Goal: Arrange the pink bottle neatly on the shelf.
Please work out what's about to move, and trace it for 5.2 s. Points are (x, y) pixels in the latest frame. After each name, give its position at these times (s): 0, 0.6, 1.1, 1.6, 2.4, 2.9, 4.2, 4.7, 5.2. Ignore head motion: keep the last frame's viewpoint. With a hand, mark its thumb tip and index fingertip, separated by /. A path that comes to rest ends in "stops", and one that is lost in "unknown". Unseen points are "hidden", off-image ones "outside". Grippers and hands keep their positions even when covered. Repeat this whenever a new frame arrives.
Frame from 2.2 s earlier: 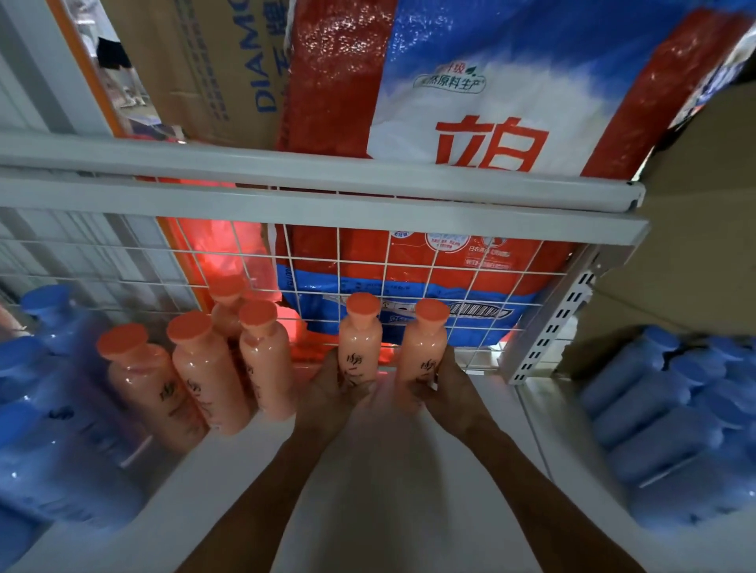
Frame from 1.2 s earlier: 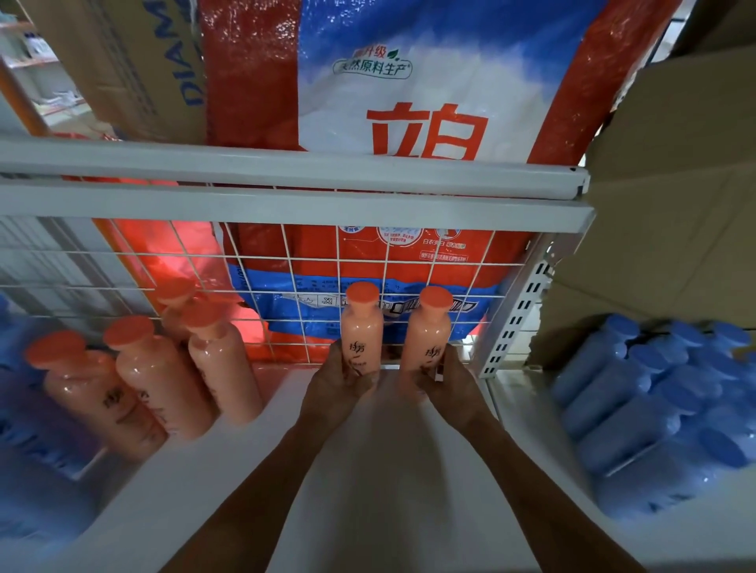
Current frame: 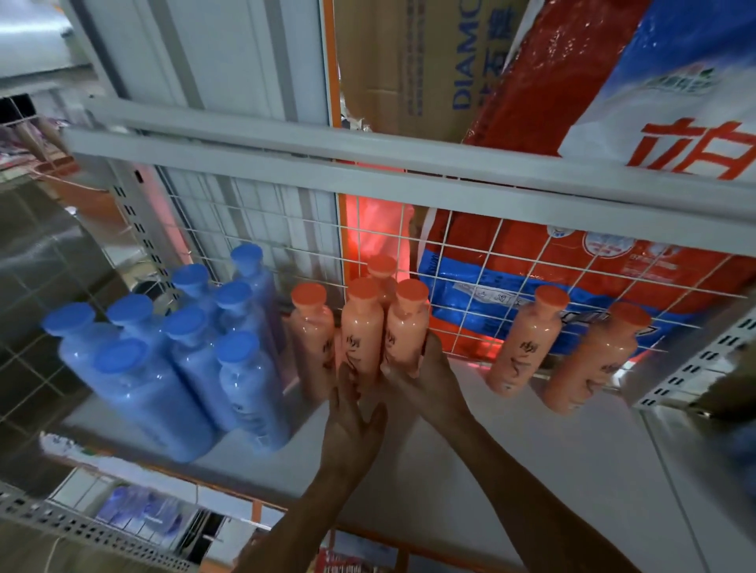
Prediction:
pink bottle: (361, 332) (383, 341) (403, 349) (512, 375) (538, 366) (545, 368) (545, 355) stops
pink bottle: (406, 330) (412, 339) (448, 354) (569, 391) (615, 393) (617, 393) (622, 378) stops
pink bottle: (312, 340) (312, 340) (312, 340) (312, 340) (312, 340) (312, 340) (312, 340) (311, 329) (326, 324)
pink bottle: (382, 274) (382, 274) (382, 274) (382, 274) (382, 274) (382, 274) (382, 274) (376, 306) (383, 315)
right hand: (380, 363)/(413, 322) (394, 373)/(413, 329) (423, 386)/(442, 342) (538, 424)/(566, 381) (589, 423)/(610, 387) (589, 425)/(602, 386) (433, 426)/(428, 396) (361, 343)/(384, 315) (365, 338)/(390, 312)

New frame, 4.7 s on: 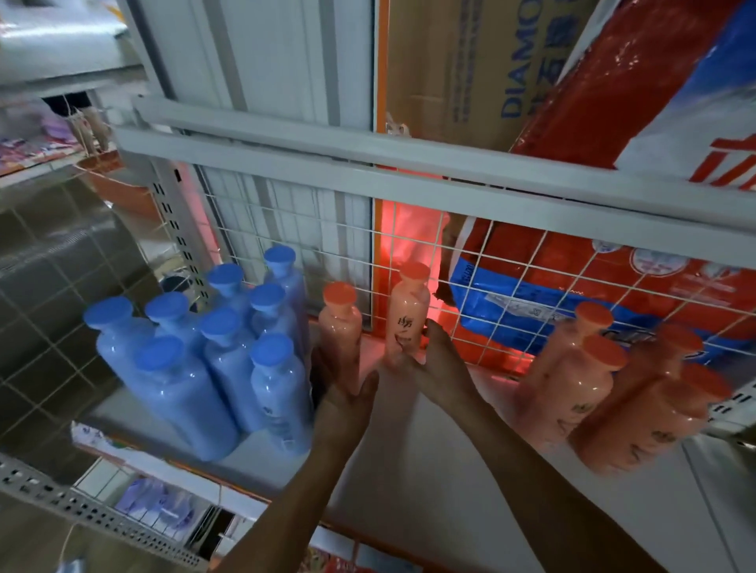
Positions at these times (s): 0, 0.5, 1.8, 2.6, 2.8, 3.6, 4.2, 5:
pink bottle: (340, 334) (355, 330) (579, 451) (581, 438) (581, 438) (573, 432) (576, 434) (580, 444)
pink bottle: (408, 314) (416, 325) (664, 494) (663, 471) (662, 467) (663, 465) (664, 466) (661, 477)
left hand: (360, 361)/(331, 338) (376, 354)/(356, 346) (594, 507)/(558, 455) (587, 503)/(560, 452) (585, 501)/(559, 448) (571, 494)/(551, 437) (571, 495)/(550, 439) (387, 466)/(386, 445)
right hand: (390, 351)/(413, 323) (393, 346)/(419, 320) (643, 527)/(672, 479) (641, 521)/(667, 490) (638, 518)/(660, 486) (635, 513)/(655, 482) (632, 511)/(657, 487) (458, 505)/(459, 474)

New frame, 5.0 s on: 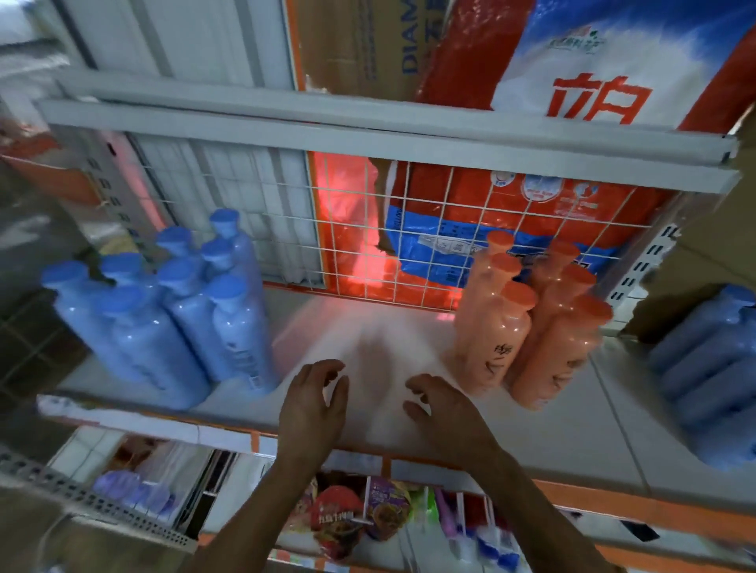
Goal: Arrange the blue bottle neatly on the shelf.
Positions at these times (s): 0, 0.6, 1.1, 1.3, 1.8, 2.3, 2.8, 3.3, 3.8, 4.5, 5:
blue bottle: (156, 348) (156, 348) (154, 345) (169, 346) (227, 350) (253, 335) (265, 331) (271, 335) (268, 333) (324, 285) (350, 263)
blue bottle: (244, 336) (244, 336) (249, 334) (259, 335) (312, 331) (311, 339) (325, 335) (319, 331) (316, 331) (377, 291) (387, 266)
left hand: (343, 380)/(341, 365) (220, 397)/(211, 363) (180, 382)/(141, 351) (197, 384)/(163, 363) (257, 388)/(218, 362) (278, 374)/(247, 354) (292, 376)/(265, 345) (296, 381)/(275, 339) (294, 388)/(275, 339) (348, 339)/(325, 306) (369, 315)/(346, 283)
right hand: (405, 403)/(406, 382) (229, 382)/(247, 340) (228, 365)/(257, 333) (235, 367)/(268, 332) (282, 359)/(327, 322) (292, 381)/(331, 346) (293, 375)/(340, 347) (305, 378)/(334, 343) (310, 377)/(336, 333) (369, 337)/(387, 309) (376, 307)/(398, 285)

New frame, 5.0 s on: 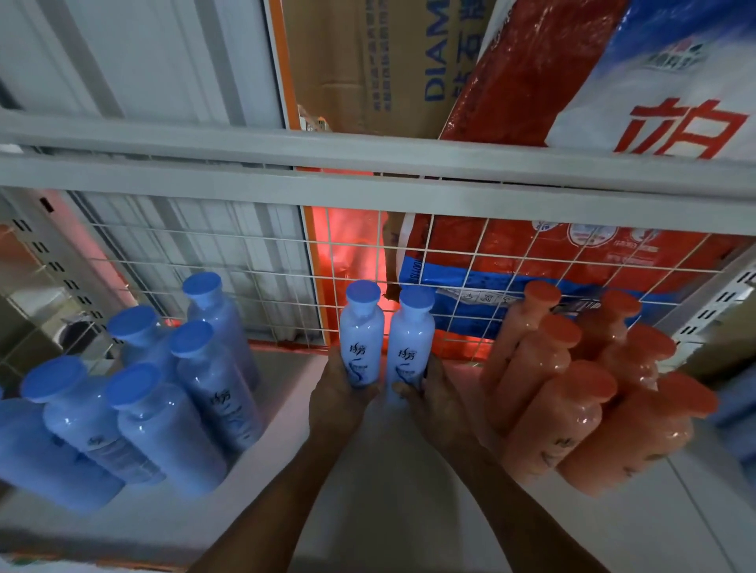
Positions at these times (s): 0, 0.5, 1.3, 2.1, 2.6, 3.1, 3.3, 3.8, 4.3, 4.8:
blue bottle: (361, 334) (354, 323) (348, 313) stops
blue bottle: (411, 340) (404, 328) (391, 315) stops
blue bottle: (169, 431) (169, 431) (169, 431) (172, 426) (247, 399) (286, 380) (299, 381) (320, 378) (337, 368) (354, 359)
blue bottle: (217, 384) (217, 384) (217, 384) (221, 378) (303, 394) (358, 397) (376, 396) (375, 394) (410, 371) (409, 369)
left hand: (384, 386)/(352, 346) (377, 374)/(343, 338) (289, 430)/(290, 416) (207, 469)/(153, 435) (262, 445)/(245, 400) (304, 429)/(284, 385) (311, 436)/(298, 392) (342, 426)/(324, 403) (347, 414)/(336, 373) (364, 400)/(342, 352)
right hand: (394, 380)/(415, 345) (390, 367)/(412, 332) (354, 428)/(357, 407) (222, 427)/(219, 401) (285, 433)/(308, 390) (341, 436)/(362, 396) (359, 432)/(381, 392) (353, 434)/(379, 392) (392, 409)/(416, 374) (391, 408)/(419, 366)

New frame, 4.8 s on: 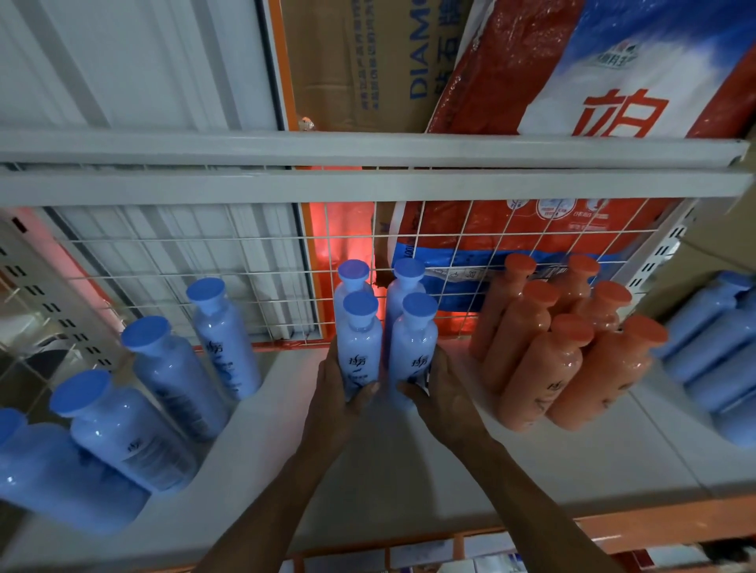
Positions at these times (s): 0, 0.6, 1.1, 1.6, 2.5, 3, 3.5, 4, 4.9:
blue bottle: (65, 475) (65, 475) (65, 475) (65, 475) (54, 463) (125, 454) (162, 438) (210, 429) (346, 395)
blue bottle: (125, 434) (125, 434) (125, 434) (125, 434) (121, 431) (195, 427) (224, 426) (264, 425) (431, 392)
left hand: (375, 380)/(348, 339) (357, 406)/(322, 368) (223, 455)/(210, 441) (168, 472)/(139, 471) (103, 492)/(38, 465) (150, 499)/(112, 447) (183, 482)/(156, 442) (232, 469)/(206, 429) (367, 430)/(340, 381)
right hand: (401, 384)/(420, 342) (414, 418)/(428, 404) (296, 437)/(288, 411) (239, 395)/(242, 355) (102, 497)/(151, 415) (180, 481)/(203, 415) (204, 482)/(243, 416) (250, 477)/(270, 412) (417, 433)/(435, 376)

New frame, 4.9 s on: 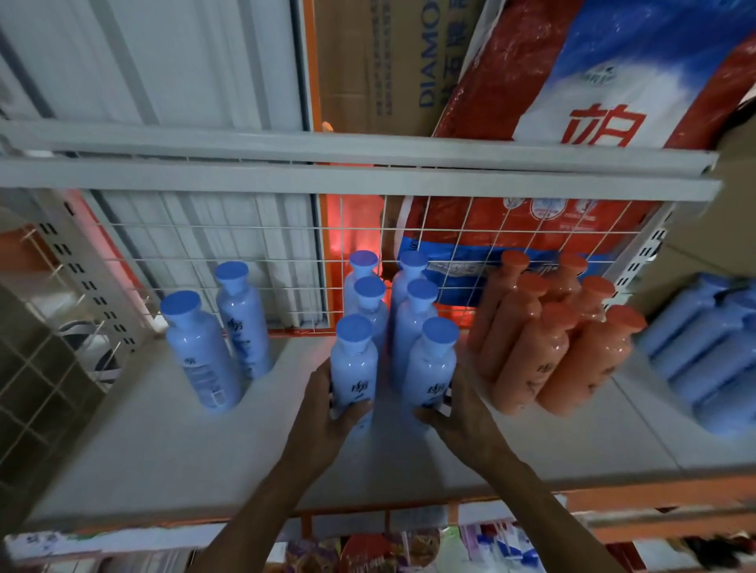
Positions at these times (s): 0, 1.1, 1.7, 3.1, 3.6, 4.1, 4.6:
blue bottle: (203, 352) (203, 352) (203, 352) (200, 358) (198, 373) (225, 396) (330, 424)
blue bottle: (243, 320) (243, 320) (243, 320) (258, 346) (268, 363) (285, 397) (407, 431)
left hand: (371, 401)/(348, 357) (379, 397)/(358, 351) (280, 410)/(275, 396) (211, 398)/(188, 360) (206, 420)/(188, 381) (240, 440)/(218, 402) (349, 476)/(325, 426)
right hand: (417, 408)/(434, 357) (415, 409)/(432, 371) (341, 456)/(339, 431) (242, 372)/(261, 331) (251, 391)/(272, 351) (264, 429)/(290, 380) (388, 465)/(411, 414)

